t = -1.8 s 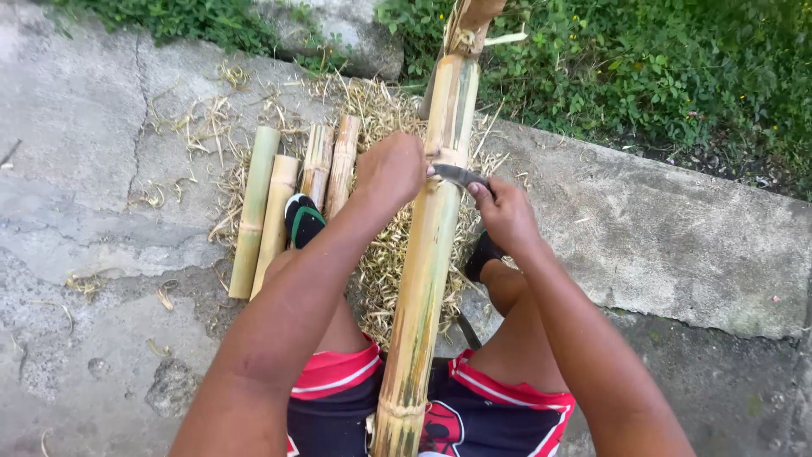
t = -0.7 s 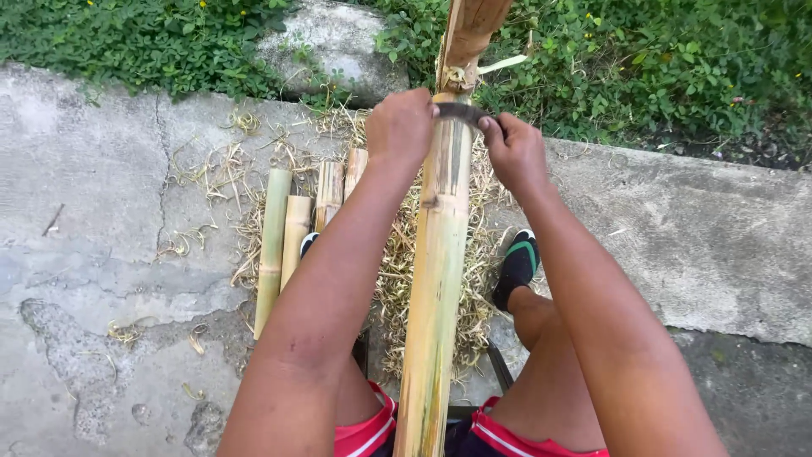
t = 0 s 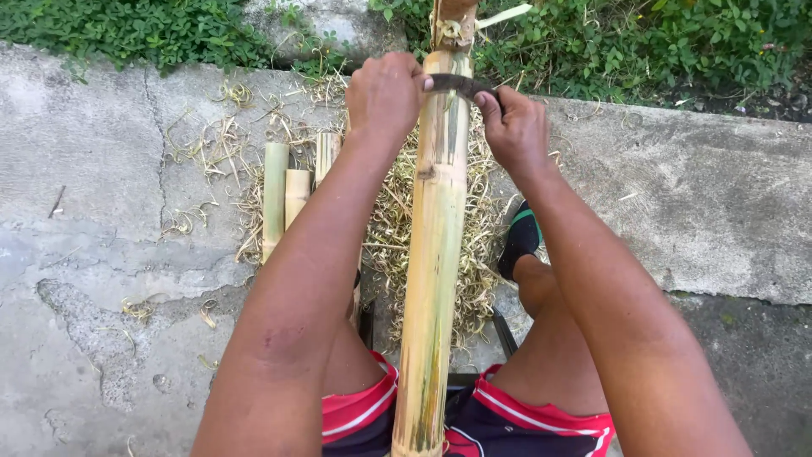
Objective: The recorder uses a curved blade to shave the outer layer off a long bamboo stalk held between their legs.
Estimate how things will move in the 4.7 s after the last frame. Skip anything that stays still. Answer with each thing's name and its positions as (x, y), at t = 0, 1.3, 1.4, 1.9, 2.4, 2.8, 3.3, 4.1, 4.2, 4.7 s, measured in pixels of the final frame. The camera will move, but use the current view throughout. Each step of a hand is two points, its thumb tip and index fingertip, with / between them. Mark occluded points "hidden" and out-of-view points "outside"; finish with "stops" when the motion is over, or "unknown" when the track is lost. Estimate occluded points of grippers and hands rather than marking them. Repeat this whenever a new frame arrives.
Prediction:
curved metal blade: (457, 84) (464, 69) (463, 69) (458, 122) (463, 178) (469, 93) (466, 82) (453, 200) (454, 213) (465, 81)
left hand: (430, 76)/(415, 85) (431, 61)/(419, 67) (429, 63)/(418, 69) (423, 117)/(414, 124) (427, 185)/(417, 187) (442, 76)/(420, 84) (443, 63)/(420, 68) (432, 186)/(414, 194) (430, 201)/(412, 207) (440, 66)/(420, 79)
right hand: (480, 92)/(489, 114) (504, 60)/(494, 107) (503, 63)/(492, 108) (499, 114)/(490, 152) (500, 171)/(486, 205) (502, 83)/(489, 124) (498, 76)/(485, 112) (487, 187)/(483, 226) (487, 195)/(483, 231) (499, 67)/(502, 115)

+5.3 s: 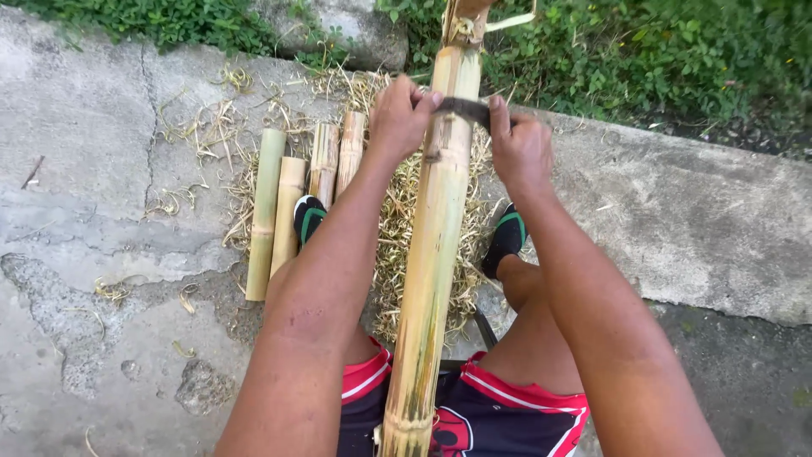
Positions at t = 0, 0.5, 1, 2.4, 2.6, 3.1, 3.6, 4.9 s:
curved metal blade: (463, 108) (462, 135) (459, 53) (457, 53) (455, 45) (458, 78) (461, 154) (459, 61)
left hand: (439, 94)/(417, 103) (438, 125)/(418, 137) (436, 42)/(418, 56) (434, 48)/(420, 62) (437, 39)/(427, 55) (438, 67)/(429, 81) (440, 140)/(426, 150) (434, 54)/(427, 69)
right hand: (495, 95)/(497, 128) (487, 121)/(493, 160) (478, 40)/(502, 82) (472, 40)/(504, 67) (469, 31)/(503, 61) (472, 66)/(506, 99) (481, 148)/(502, 170) (471, 51)/(510, 78)

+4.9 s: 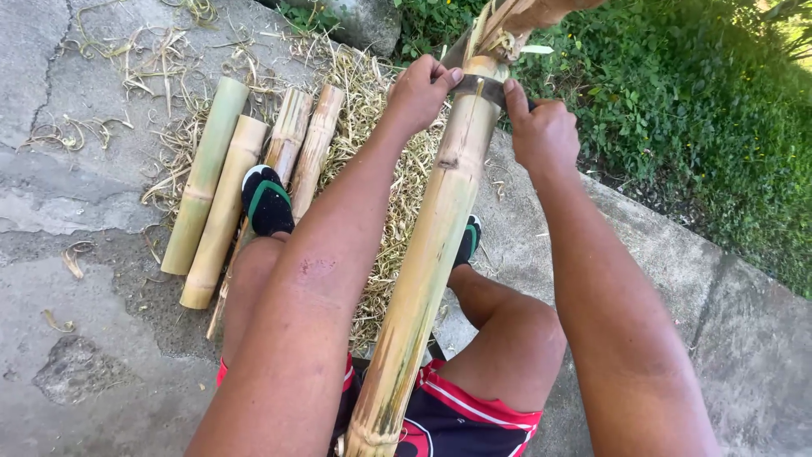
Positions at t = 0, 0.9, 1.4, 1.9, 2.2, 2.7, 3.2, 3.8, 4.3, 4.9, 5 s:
curved metal blade: (482, 88) (463, 194) (476, 123) (460, 83) (462, 83) (458, 91) (461, 91) (467, 69) (450, 74) (452, 69) (447, 79)
left hand: (459, 73)/(444, 84) (433, 182)/(410, 181) (454, 103)/(442, 101) (432, 38)/(438, 61) (435, 36)/(442, 51) (437, 48)/(440, 69) (446, 43)/(453, 67) (448, 21)/(454, 46) (425, 44)/(435, 65) (424, 39)/(431, 57) (421, 50)/(429, 67)
right hand: (507, 83)/(523, 119) (492, 194)/(493, 233) (516, 118)/(516, 129) (505, 85)/(506, 92) (507, 87)/(507, 93) (502, 97)/(501, 103) (506, 99)/(505, 106) (510, 77)/(506, 88) (501, 82)/(503, 93) (502, 71)/(508, 84) (496, 80)/(502, 94)

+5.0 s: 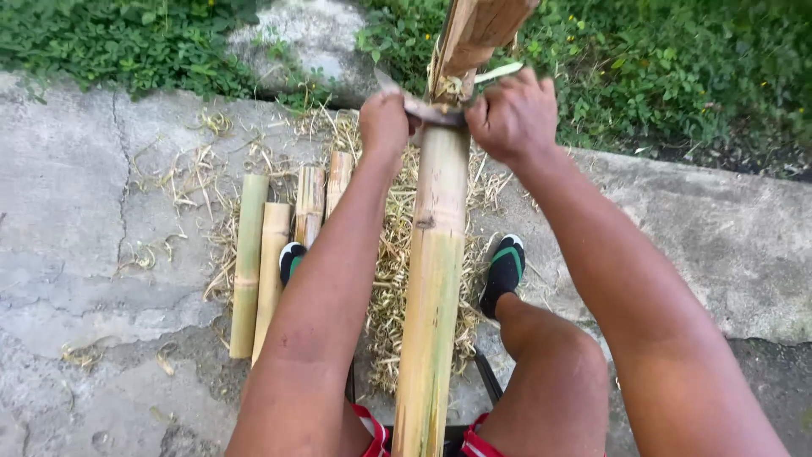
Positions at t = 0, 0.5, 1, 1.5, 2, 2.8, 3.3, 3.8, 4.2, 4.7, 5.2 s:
curved metal blade: (431, 113) (425, 105) (431, 130) (437, 122) (440, 117) (456, 136) (447, 125) (444, 97) (449, 103) (449, 121) (449, 133)
long bamboo stalk: (431, 307) (431, 307) (431, 307) (431, 307) (431, 307) (435, 325) (436, 317) stops
left hand: (398, 92)/(412, 105) (393, 87)/(406, 97) (394, 101)/(406, 117) (400, 87)/(414, 102) (406, 87)/(419, 106) (481, 223)/(442, 171) (431, 137)/(418, 145) (410, 79)/(424, 103) (414, 83)/(430, 107) (415, 98)/(430, 120) (418, 107)/(434, 129)
right hand: (482, 101)/(496, 109) (474, 95)/(490, 105) (481, 123)/(489, 128) (495, 103)/(500, 112) (498, 109)/(501, 115) (498, 136)/(493, 140) (499, 126)/(508, 138) (500, 99)/(509, 107) (502, 103)/(507, 109) (507, 111)/(516, 123) (509, 114)/(519, 123)

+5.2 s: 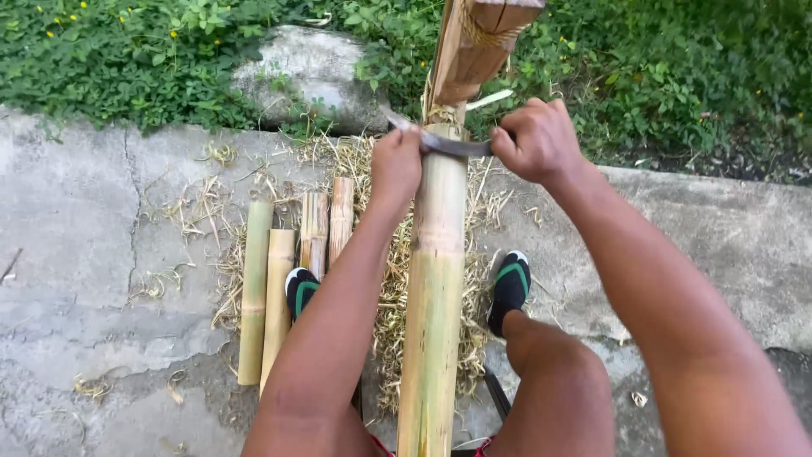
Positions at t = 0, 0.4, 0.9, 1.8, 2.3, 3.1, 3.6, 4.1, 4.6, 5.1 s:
curved metal blade: (444, 145) (441, 107) (442, 122) (442, 129) (450, 124) (453, 142) (451, 123) (448, 129) (452, 125) (457, 119)
long bamboo stalk: (433, 322) (433, 322) (433, 322) (433, 322) (450, 320) (446, 322) (447, 313) stops
left hand: (413, 122)/(429, 142) (402, 92)/(414, 114) (407, 91)/(421, 114) (407, 107)/(421, 126) (498, 255)/(443, 206) (462, 218)/(460, 215) (422, 96)/(433, 124) (418, 103)/(434, 120) (423, 103)/(440, 122) (427, 100)/(446, 118)
right hand: (500, 125)/(512, 134) (490, 103)/(497, 115) (490, 116)/(496, 122) (492, 120)/(501, 131) (499, 129)/(504, 140) (507, 149)/(516, 158) (503, 121)/(510, 130) (502, 114)/(515, 126) (508, 110)/(522, 122) (509, 105)/(525, 114)

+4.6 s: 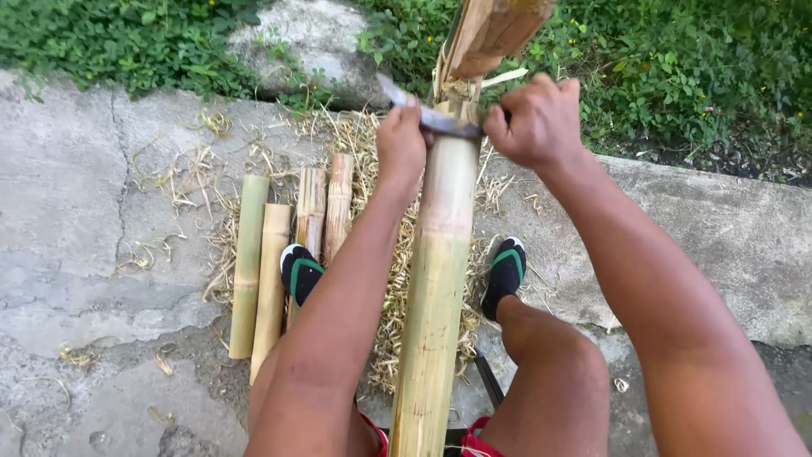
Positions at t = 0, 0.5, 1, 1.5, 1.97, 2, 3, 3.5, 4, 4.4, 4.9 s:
curved metal blade: (440, 122) (445, 116) (447, 107) (445, 103) (442, 103) (442, 106) (439, 128) (444, 118) (454, 100) (450, 147) (451, 141)
left hand: (412, 99)/(428, 119) (415, 96)/(434, 114) (414, 93)/(434, 111) (413, 85)/(430, 102) (411, 85)/(429, 104) (412, 91)/(429, 109) (407, 99)/(426, 117) (414, 87)/(426, 115) (421, 66)/(433, 96) (428, 106)/(435, 139) (429, 99)/(435, 132)
right hand: (495, 108)/(508, 121) (497, 103)/(512, 114) (495, 97)/(511, 102) (490, 87)/(501, 83) (486, 89)/(489, 81) (486, 93)/(493, 89) (491, 106)/(504, 116) (496, 110)/(506, 123) (499, 96)/(496, 108) (499, 139)/(500, 153) (498, 133)/(498, 153)

